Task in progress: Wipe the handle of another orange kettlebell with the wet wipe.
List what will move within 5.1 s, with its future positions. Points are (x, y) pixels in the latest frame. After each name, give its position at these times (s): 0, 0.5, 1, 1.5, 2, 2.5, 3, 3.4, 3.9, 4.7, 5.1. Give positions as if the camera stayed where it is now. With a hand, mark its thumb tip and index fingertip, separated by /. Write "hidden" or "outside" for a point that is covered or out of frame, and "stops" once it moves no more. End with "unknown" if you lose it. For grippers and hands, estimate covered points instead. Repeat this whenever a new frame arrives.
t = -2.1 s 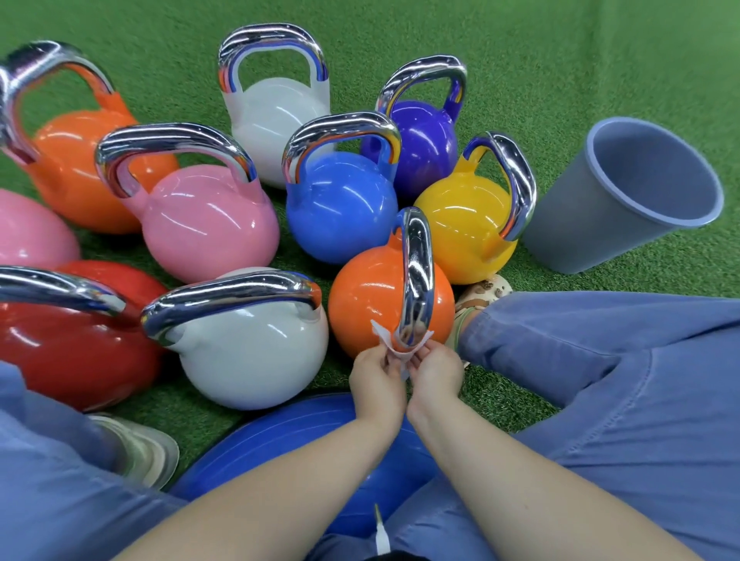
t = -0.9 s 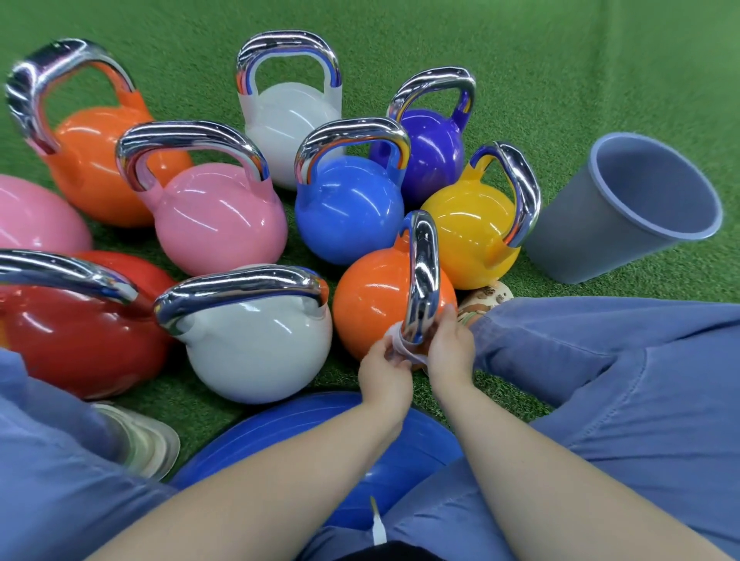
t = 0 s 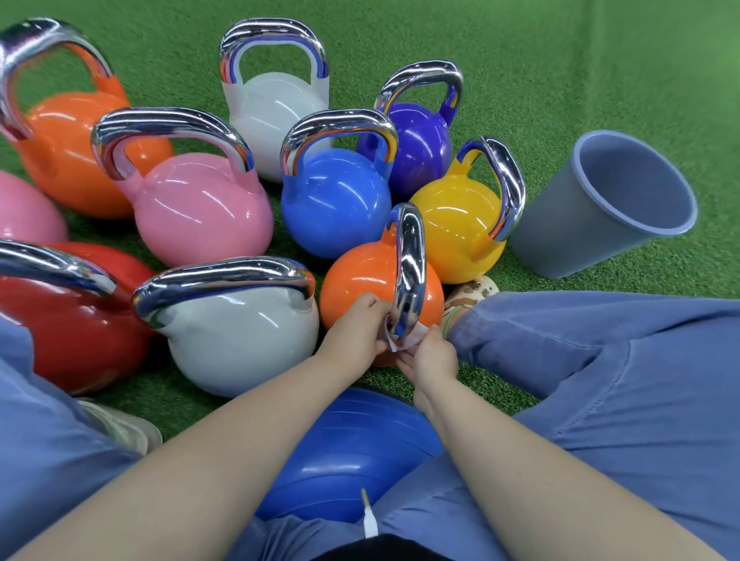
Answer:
white wet wipe: (406, 339) (407, 318) (417, 289) (417, 325) (420, 276) (411, 265) (419, 264) (420, 257) (403, 276) (404, 208) (403, 214)
left hand: (390, 341)/(398, 321) (416, 331)/(392, 323) (418, 289)/(420, 286) (411, 338)/(408, 322) (433, 269)/(436, 296) (428, 220)/(420, 247) (437, 220)/(436, 254) (465, 249)/(429, 270) (401, 245)/(409, 256) (403, 220)/(409, 203) (375, 241)/(388, 226)
right hand: (430, 325)/(400, 336) (452, 270)/(430, 313) (451, 273)/(424, 305) (440, 308)/(421, 319) (450, 270)/(438, 302) (427, 273)/(423, 241) (467, 283)/(454, 278) (457, 266)/(442, 255) (429, 259)/(420, 243) (412, 214)/(416, 207) (393, 219)/(408, 227)

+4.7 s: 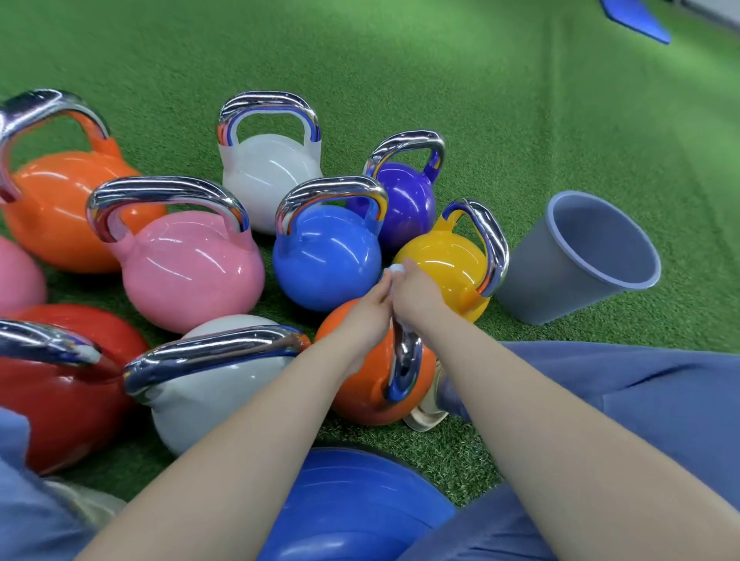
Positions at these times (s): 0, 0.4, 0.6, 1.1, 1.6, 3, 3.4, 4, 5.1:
white wet wipe: (397, 270) (396, 276) (403, 307) (399, 286) hidden (415, 297) (398, 304) (398, 276) (397, 275)
left hand: (397, 284)/(402, 266) (369, 303)/(381, 287) (354, 305)/(365, 289) (358, 299)/(368, 287) (350, 294)/(360, 278) (420, 293)/(439, 283) (406, 299)/(399, 300) (411, 286)/(408, 287) (408, 291)/(417, 275)
right hand: (405, 276)/(407, 267) (387, 281)/(400, 286) (388, 320)/(412, 317) (393, 306)/(421, 288) (385, 284)/(390, 288) (403, 294)/(395, 295) (406, 275)/(398, 268) (400, 270)/(391, 264) (403, 288)/(379, 276)

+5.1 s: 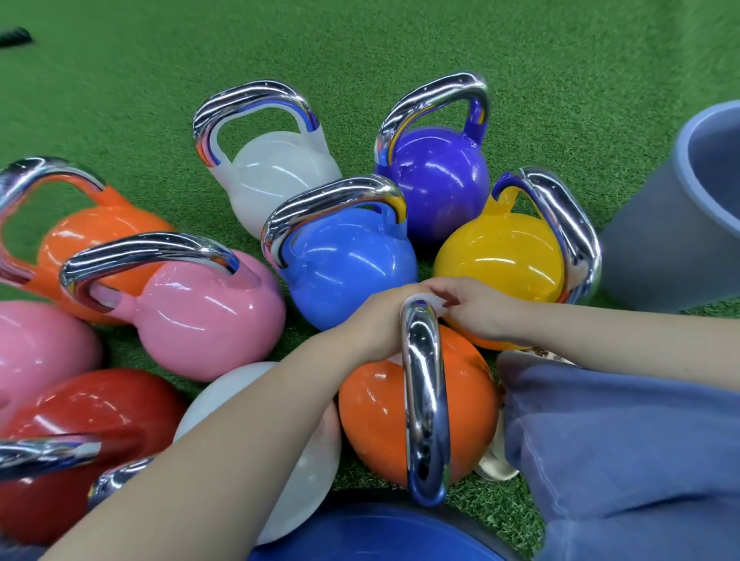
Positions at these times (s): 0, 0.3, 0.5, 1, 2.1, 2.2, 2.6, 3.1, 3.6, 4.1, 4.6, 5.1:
white wet wipe: (428, 302) (415, 306) (406, 312) (413, 312) (419, 306) (423, 304) (425, 305) (424, 307) (428, 315) (440, 328) (437, 317) (432, 301)
left hand: (440, 333)/(452, 305) (412, 329)/(404, 308) (409, 358)/(411, 318) (380, 329)/(397, 330) (398, 336)/(394, 331) (402, 336)/(388, 331) (424, 326)/(402, 316) (407, 333)/(407, 324) (419, 323)/(406, 316) (397, 340)/(427, 315) (429, 303)/(428, 310) (417, 306)/(434, 303)
right hand: (443, 312)/(407, 301) (445, 314)/(405, 304) (440, 317)/(414, 316) (433, 309)/(425, 310) (421, 337)/(417, 326) (413, 341)/(402, 307) (413, 334)/(401, 273) (415, 343)/(417, 303) (422, 325)/(428, 300) (462, 335)/(426, 302) (437, 281)/(430, 285) (442, 268)/(433, 272)

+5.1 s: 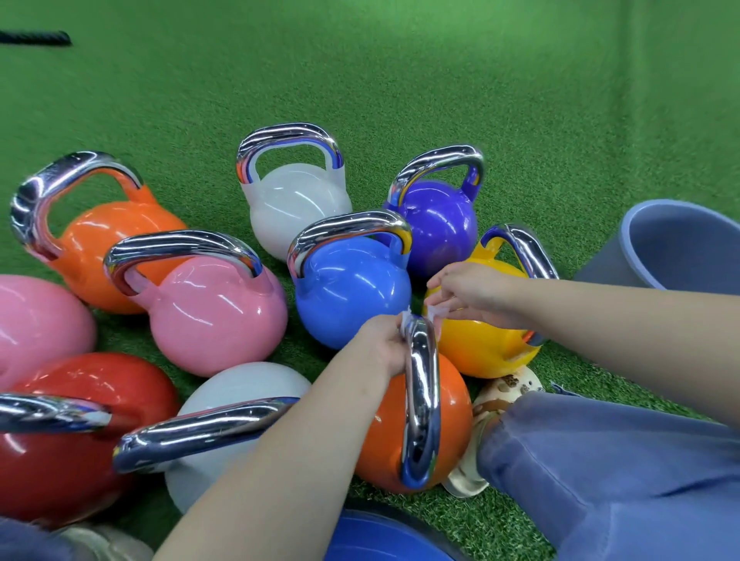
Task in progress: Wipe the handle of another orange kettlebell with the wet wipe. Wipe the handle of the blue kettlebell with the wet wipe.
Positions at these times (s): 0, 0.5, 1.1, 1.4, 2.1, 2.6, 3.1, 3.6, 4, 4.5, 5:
white wet wipe: (425, 319) (420, 318) (331, 300) (310, 255) (318, 222) (343, 226) (335, 232) (300, 263) (304, 279) (285, 290) (297, 261)
left hand: (413, 322)/(427, 321) (438, 333)/(435, 318) (334, 307)/(355, 284) (316, 273)/(326, 249) (285, 249)/(305, 224) (356, 241)/(326, 170) (326, 229)/(326, 228) (317, 247)/(305, 250) (321, 261)/(313, 261) (317, 289)/(316, 265) (312, 249)/(307, 246)
right hand: (440, 290)/(430, 294) (441, 265)/(428, 271) (353, 228)/(354, 260) (300, 226)/(301, 231) (318, 195)/(331, 202) (332, 192)/(337, 192) (326, 207)/(352, 223) (346, 210)/(359, 225) (347, 218)/(360, 223) (347, 219)/(363, 220) (346, 218)/(364, 215)

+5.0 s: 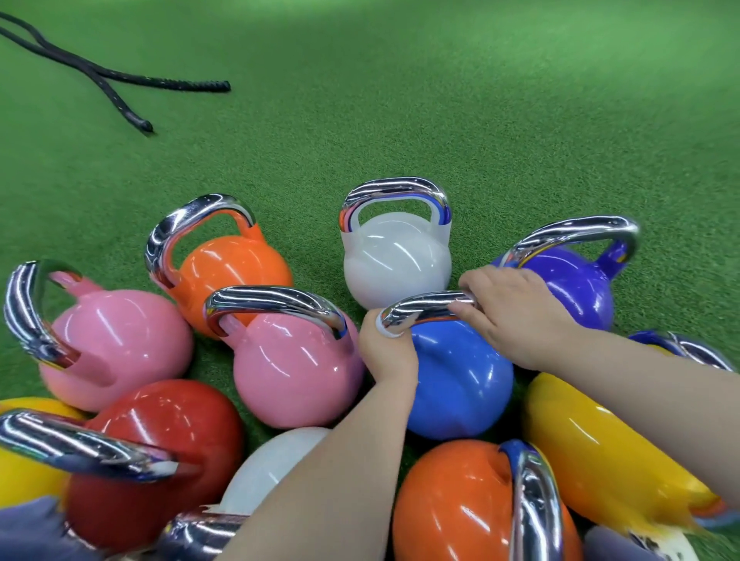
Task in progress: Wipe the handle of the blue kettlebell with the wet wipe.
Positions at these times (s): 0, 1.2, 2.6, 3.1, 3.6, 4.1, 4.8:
white wet wipe: (385, 329) (395, 362) (396, 340) (464, 314) (475, 313) (401, 331) (514, 320)
left hand: (403, 316)/(398, 314) (408, 384)/(411, 339) (421, 335)/(414, 327) (453, 309)/(454, 310) (467, 308)/(466, 295) (422, 328)/(411, 325) (523, 356)/(513, 277)
right hand: (451, 299)/(471, 292) (401, 354)/(384, 344) (441, 369)/(419, 371) (546, 400)/(530, 404) (522, 253)/(494, 256) (528, 268)/(498, 251) (528, 242)/(511, 225)

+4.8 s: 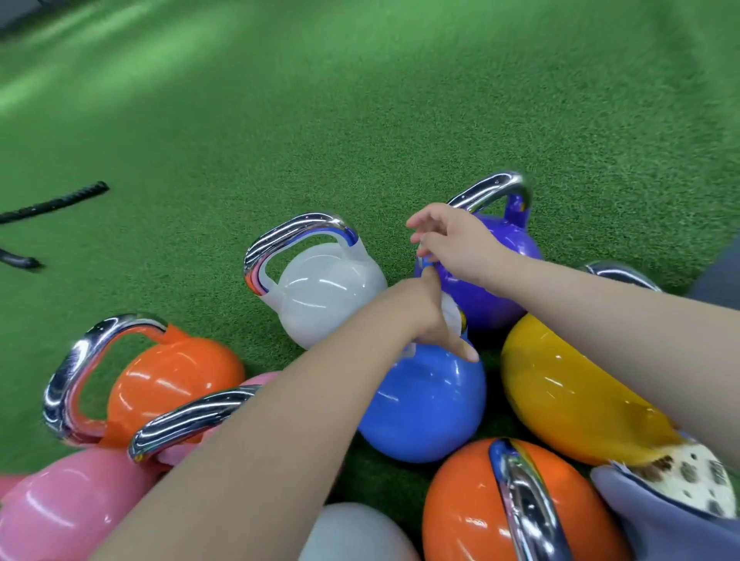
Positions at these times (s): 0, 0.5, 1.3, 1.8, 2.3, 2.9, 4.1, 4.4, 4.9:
white wet wipe: (449, 315) (377, 337) (401, 324) (389, 327) (425, 313) (432, 310) (453, 327) (467, 352) (464, 350)
left hand: (469, 348)/(432, 271) (363, 347)/(350, 329) (345, 286)/(352, 298) (367, 326)/(374, 310) (437, 393)/(435, 357) (426, 384)/(412, 337) (423, 391)/(397, 338) (418, 380)/(402, 334) (433, 414)/(448, 393)
right hand: (427, 234)/(404, 225) (386, 345)/(381, 327) (402, 324)/(399, 316) (393, 321)/(391, 310) (415, 318)/(414, 311) (421, 321)/(422, 315) (414, 330)/(430, 320) (411, 384)/(437, 349) (442, 348)/(436, 334)

